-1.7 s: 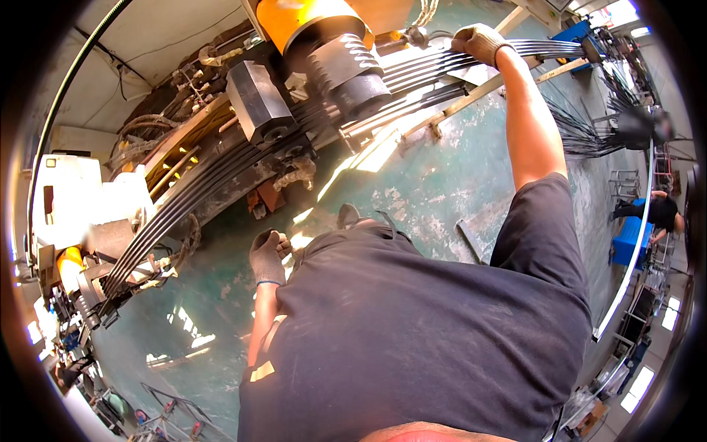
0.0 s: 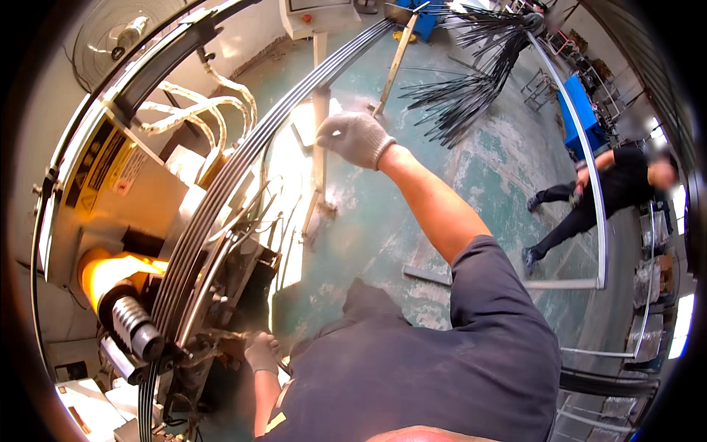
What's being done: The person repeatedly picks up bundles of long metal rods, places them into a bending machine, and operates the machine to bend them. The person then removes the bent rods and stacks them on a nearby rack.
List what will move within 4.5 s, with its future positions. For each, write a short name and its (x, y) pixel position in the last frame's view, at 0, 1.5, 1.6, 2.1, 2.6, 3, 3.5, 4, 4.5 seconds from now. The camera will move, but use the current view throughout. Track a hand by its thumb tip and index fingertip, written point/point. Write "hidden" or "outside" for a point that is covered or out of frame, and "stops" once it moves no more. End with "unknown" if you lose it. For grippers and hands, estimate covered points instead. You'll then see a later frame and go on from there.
bundle of long dark metal rods: (150, 381) (150, 381) (150, 381) (315, 54) (345, 28) (348, 27) (346, 28) (328, 34) (323, 37)
left hand: (264, 334)/(262, 338) (394, 72)/(389, 74) (384, 65)/(382, 73) (396, 70)/(393, 72) (394, 67)/(390, 71) (392, 64)/(389, 68) (389, 65)/(386, 70) (386, 55)/(382, 61) (390, 61)/(387, 67)
right hand: (322, 139)/(324, 135) (360, 28)/(357, 31) (361, 30)/(358, 36) (368, 39)/(366, 43) (372, 30)/(370, 36) (376, 29)/(373, 34) (379, 31)/(373, 38) (382, 29)/(376, 35) (374, 34)/(373, 38)

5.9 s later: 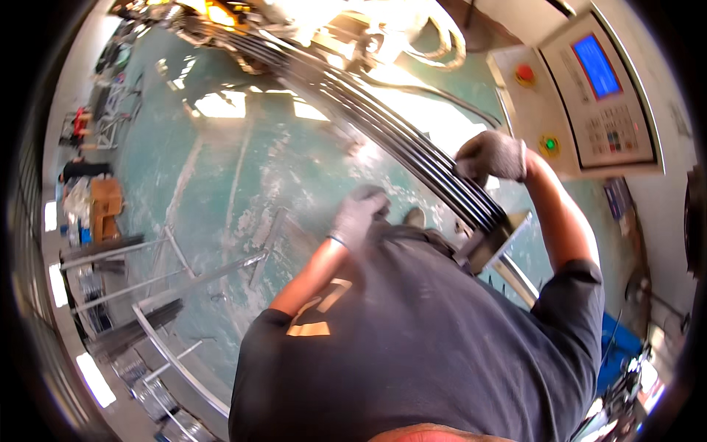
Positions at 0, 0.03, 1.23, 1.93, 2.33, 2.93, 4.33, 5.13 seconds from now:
bundle of long dark metal rods: (249, 46) (260, 50) (181, 15) stops
left hand: (383, 195)/(386, 193) (383, 196)/(385, 193) (336, 183)/(341, 184) (225, 174)/(229, 176) (177, 145)/(181, 145) (156, 118)/(157, 119) (163, 65)/(164, 64) (162, 70)/(163, 70)
right hand: (459, 169)/(458, 170) (460, 171)/(458, 170) (420, 108)/(420, 102) (201, 148)/(211, 144) (178, 115)/(184, 115) (198, 103)/(204, 108) (168, 23)/(175, 8) (174, 23)/(179, 9)

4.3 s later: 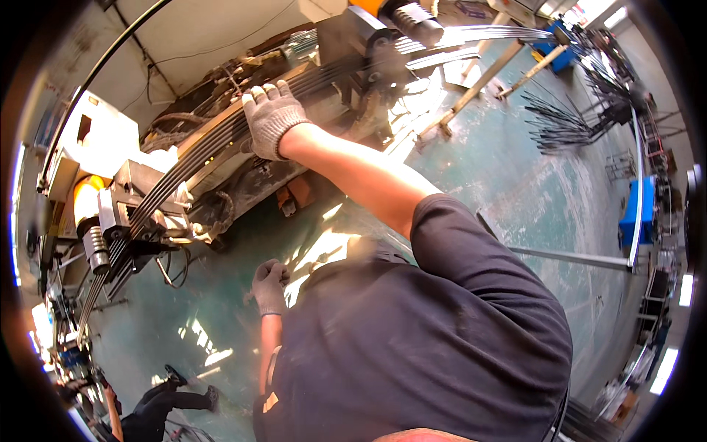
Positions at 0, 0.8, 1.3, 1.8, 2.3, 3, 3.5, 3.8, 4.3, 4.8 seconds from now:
bundle of long dark metal rods: (230, 124) (219, 134) (203, 148) (199, 150) (205, 144) (211, 138) (202, 143) (212, 140) (210, 136) (217, 129)
left hand: (280, 265)/(280, 262) (284, 278)/(283, 276) (275, 282)/(277, 282) (273, 286)/(275, 285) (254, 285)/(257, 283) (255, 280)/(258, 278) (254, 294)/(257, 293) (256, 296)/(260, 294) (251, 294)/(252, 293) (252, 289)/(256, 288)
right hand: (245, 141)/(251, 90) (252, 142)/(253, 94) (242, 148)/(237, 104) (241, 146)/(241, 103) (253, 143)/(242, 101) (258, 141)/(243, 96) (242, 148)/(235, 101) (245, 149)/(243, 106) (247, 139)/(238, 100) (241, 145)/(235, 98)

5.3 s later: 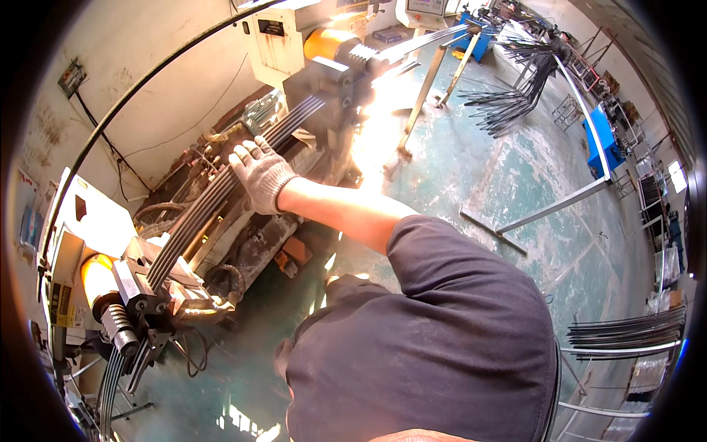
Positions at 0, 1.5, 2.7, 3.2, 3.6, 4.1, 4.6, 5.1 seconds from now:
bundle of long dark metal rods: (226, 182) (218, 192) (245, 168) (247, 170) (253, 175) (229, 196) (220, 195) (249, 212)
right hand: (246, 201)/(236, 153) (254, 192)/(239, 148) (286, 116)/(275, 124) (287, 113)/(277, 118) (288, 129)/(275, 130) (291, 124)/(278, 127) (291, 126)/(280, 126) (311, 132)/(296, 140)

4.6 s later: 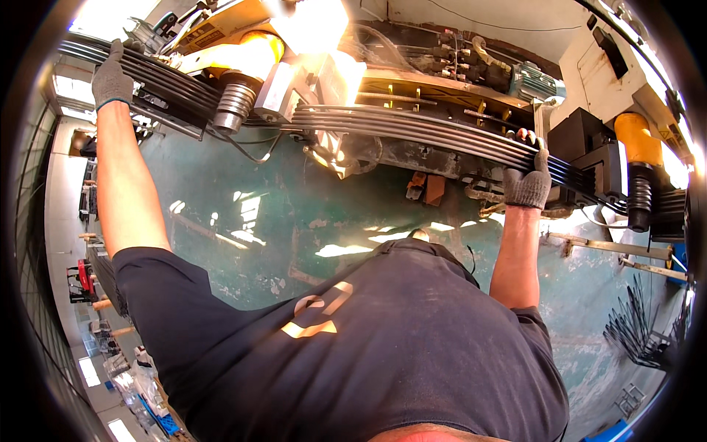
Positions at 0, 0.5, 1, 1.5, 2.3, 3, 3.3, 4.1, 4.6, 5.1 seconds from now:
bundle of long dark metal rods: (431, 130) (434, 174) (452, 341) outside outside outside outside outside hidden hidden
left hand: (117, 46)/(133, 42) (96, 110)/(99, 99) (172, 125)/(186, 113) (400, 238)/(408, 224) (573, 437)/(565, 439) outside outside outside (595, 418)/(595, 419) (624, 383)/(624, 384)
right hand: (545, 148)/(538, 135) (549, 187)/(534, 174) (529, 383)/(522, 378) outside outside outside outside unknown

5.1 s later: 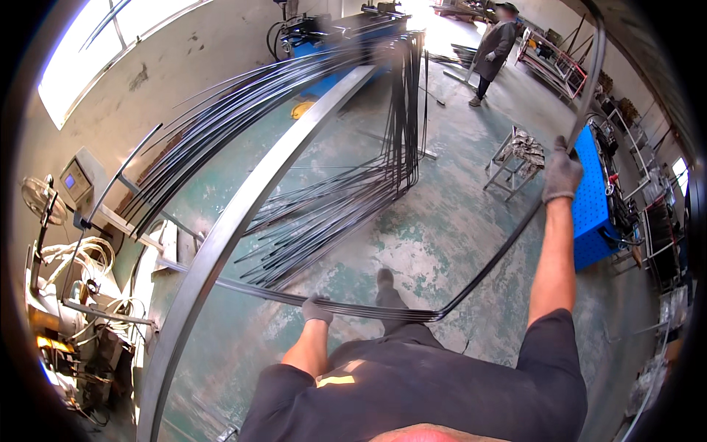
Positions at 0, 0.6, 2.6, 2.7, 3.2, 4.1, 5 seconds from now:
bundle of long dark metal rods: (514, 238) (397, 147) hidden hidden hidden hidden hidden
left hand: (315, 293)/(317, 294) (333, 240)/(329, 241) outside outside outside unknown
right hand: (560, 134)/(554, 148) (389, 121)/(392, 128) (206, 426)/(206, 420) outside outside outside unknown

